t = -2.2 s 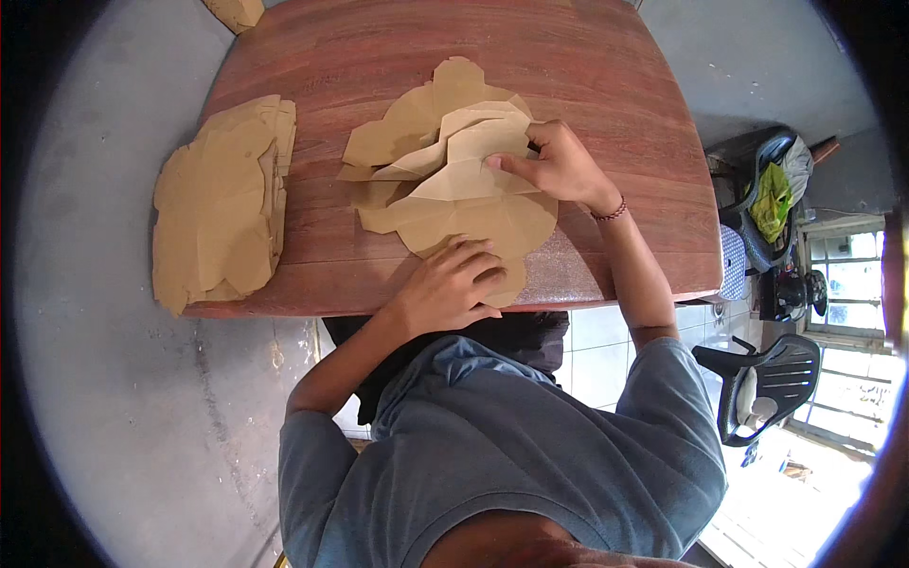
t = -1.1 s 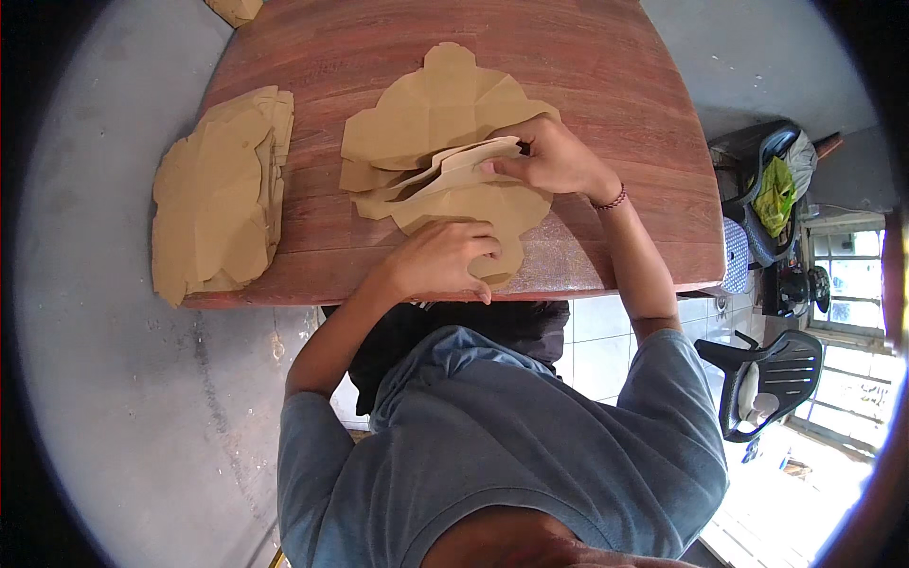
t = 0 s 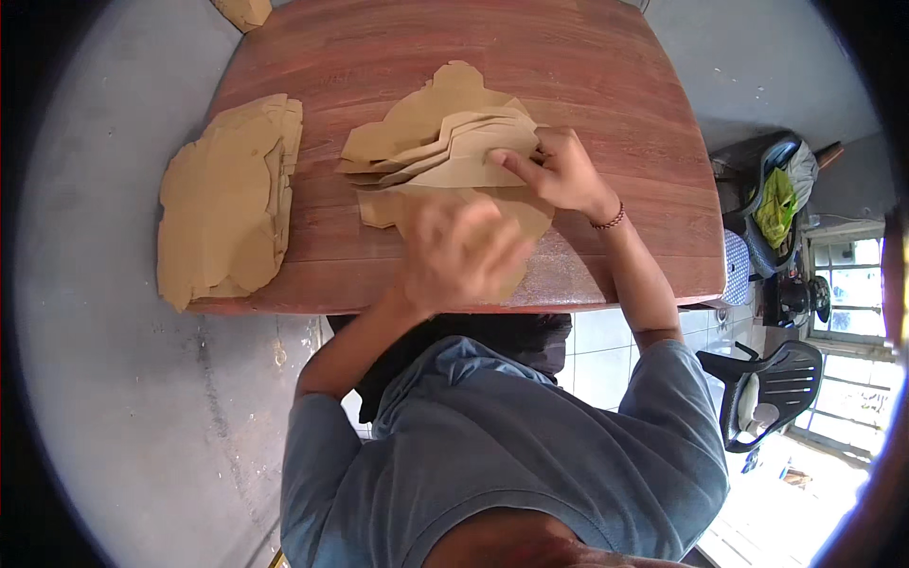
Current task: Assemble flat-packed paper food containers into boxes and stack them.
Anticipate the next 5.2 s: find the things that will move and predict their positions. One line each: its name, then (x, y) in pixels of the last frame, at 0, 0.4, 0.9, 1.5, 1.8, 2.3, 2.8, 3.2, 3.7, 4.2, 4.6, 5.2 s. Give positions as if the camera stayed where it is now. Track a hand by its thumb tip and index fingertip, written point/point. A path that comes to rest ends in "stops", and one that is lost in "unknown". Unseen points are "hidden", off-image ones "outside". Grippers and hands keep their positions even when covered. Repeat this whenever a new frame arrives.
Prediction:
left hand: (514, 226)/(497, 207) (499, 300)/(503, 277) (490, 219)/(476, 208) (494, 288)/(515, 260) (496, 280)/(524, 258) (474, 204)/(470, 198) (516, 281)/(514, 248) (512, 282)/(511, 237) (508, 279)/(509, 238) (483, 252)/(484, 235) (479, 195)/(463, 188) (498, 274)/(492, 237)
right hand: (495, 165)/(512, 158) (489, 168)/(506, 162) (491, 184)/(491, 153) (489, 182)/(486, 152) (492, 183)/(488, 159) (489, 186)/(494, 171) (490, 185)/(485, 165) (494, 184)/(486, 168) (494, 185)/(487, 171) (496, 189)/(485, 168) (487, 210)/(474, 180) (495, 196)/(478, 173)

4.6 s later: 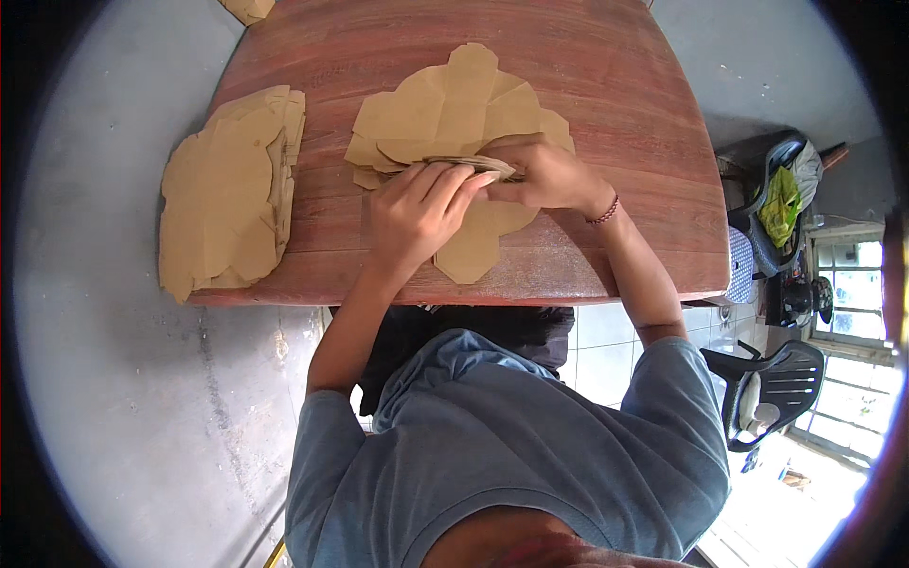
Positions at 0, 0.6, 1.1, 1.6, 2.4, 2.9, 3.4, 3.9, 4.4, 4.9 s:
stack of creased brown paper box blanks: (460, 156) (465, 160) (468, 162) (463, 159) (429, 160) (445, 183) stops
single brown paper box blank: (217, 197) (217, 197) (217, 197) (217, 197) (217, 197) (208, 205) (139, 188) (440, 159) (455, 131) (465, 117)
left hand: (482, 184)/(466, 176) (501, 264)/(495, 227) (483, 207)/(477, 202) (474, 218)/(456, 206) (449, 280)/(436, 267) (278, 266)/(264, 244) (83, 215)/(98, 216) (500, 266)/(492, 250) (456, 261)/(475, 238) (332, 31)/(323, 39)
right hand: (491, 199)/(477, 169) (499, 185)/(482, 162) (503, 199)/(485, 171) (502, 191)/(476, 167) (511, 232)/(473, 209) (518, 243)/(473, 208) (489, 220)/(472, 192) (548, 106)/(529, 96) (540, 110)/(526, 93) (639, 98)/(573, 54)

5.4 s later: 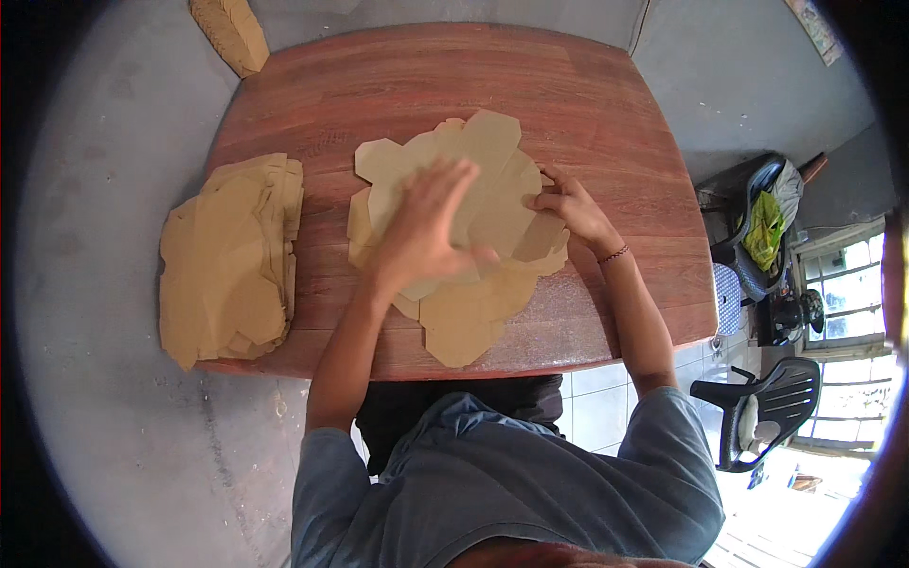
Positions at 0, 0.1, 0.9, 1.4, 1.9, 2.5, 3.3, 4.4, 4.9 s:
single brown paper box blank: (462, 207) (458, 202) (453, 209) (462, 220) (467, 222) (467, 222) (463, 198) (485, 205) (485, 204)
left hand: (481, 234)/(464, 156) (513, 266)/(504, 189) (449, 196)/(454, 193) (469, 215)/(468, 211) (479, 214)/(477, 209) (488, 237)/(481, 232) (472, 222)/(478, 205) (483, 222)/(476, 172) (479, 218)/(475, 177)
right hand: (528, 201)/(522, 171) (528, 198)/(522, 168) (511, 221)/(501, 188) (482, 237)/(494, 202) (497, 229)/(513, 211) (507, 254)/(505, 195) (505, 244)/(507, 230) (506, 241)/(508, 197) (503, 244)/(504, 199)

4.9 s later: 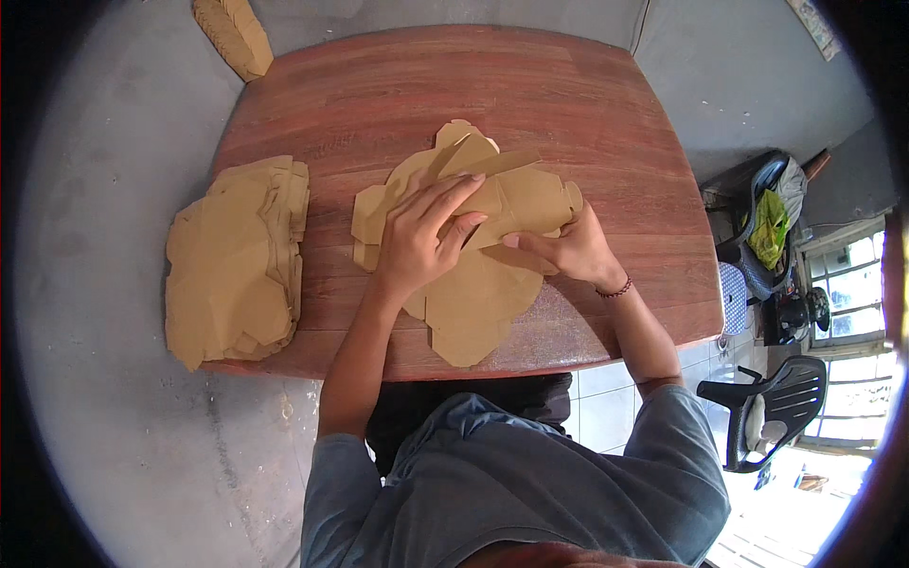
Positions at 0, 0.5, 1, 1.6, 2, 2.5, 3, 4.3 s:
left hand: (484, 216)/(479, 176) (484, 218)/(478, 184) (485, 213)/(472, 188) (483, 209)/(471, 188) (486, 213)/(473, 192) (488, 214)/(475, 195) (488, 215)/(470, 185) (488, 221)/(467, 154)
right hand: (508, 243)/(509, 198) (508, 239)/(510, 206) (505, 241)/(508, 207) (510, 240)/(510, 202) (510, 237)/(512, 207) (509, 233)/(513, 207) (508, 229)/(511, 208) (509, 221)/(515, 193)

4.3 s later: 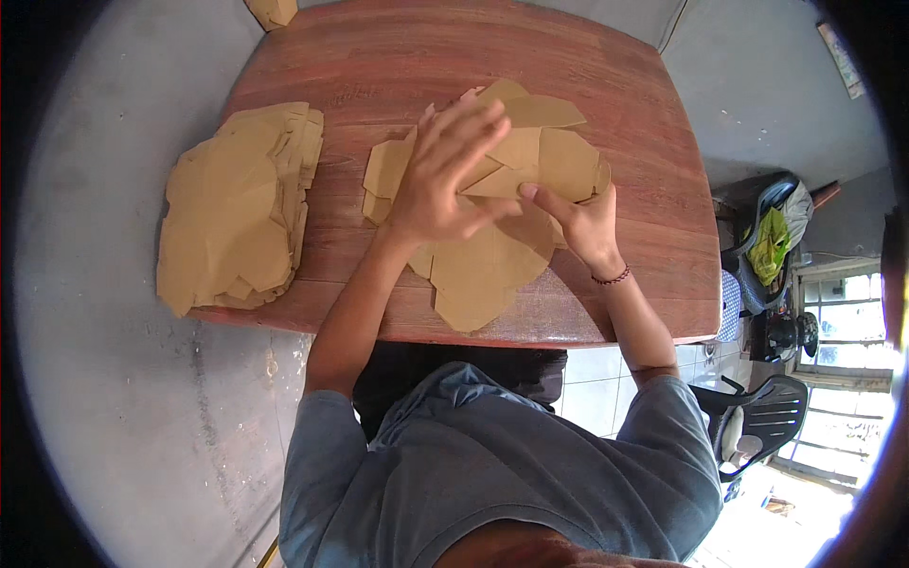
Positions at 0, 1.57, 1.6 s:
left hand: (509, 183)/(498, 112) (520, 207)/(530, 146) (520, 208)/(534, 148)

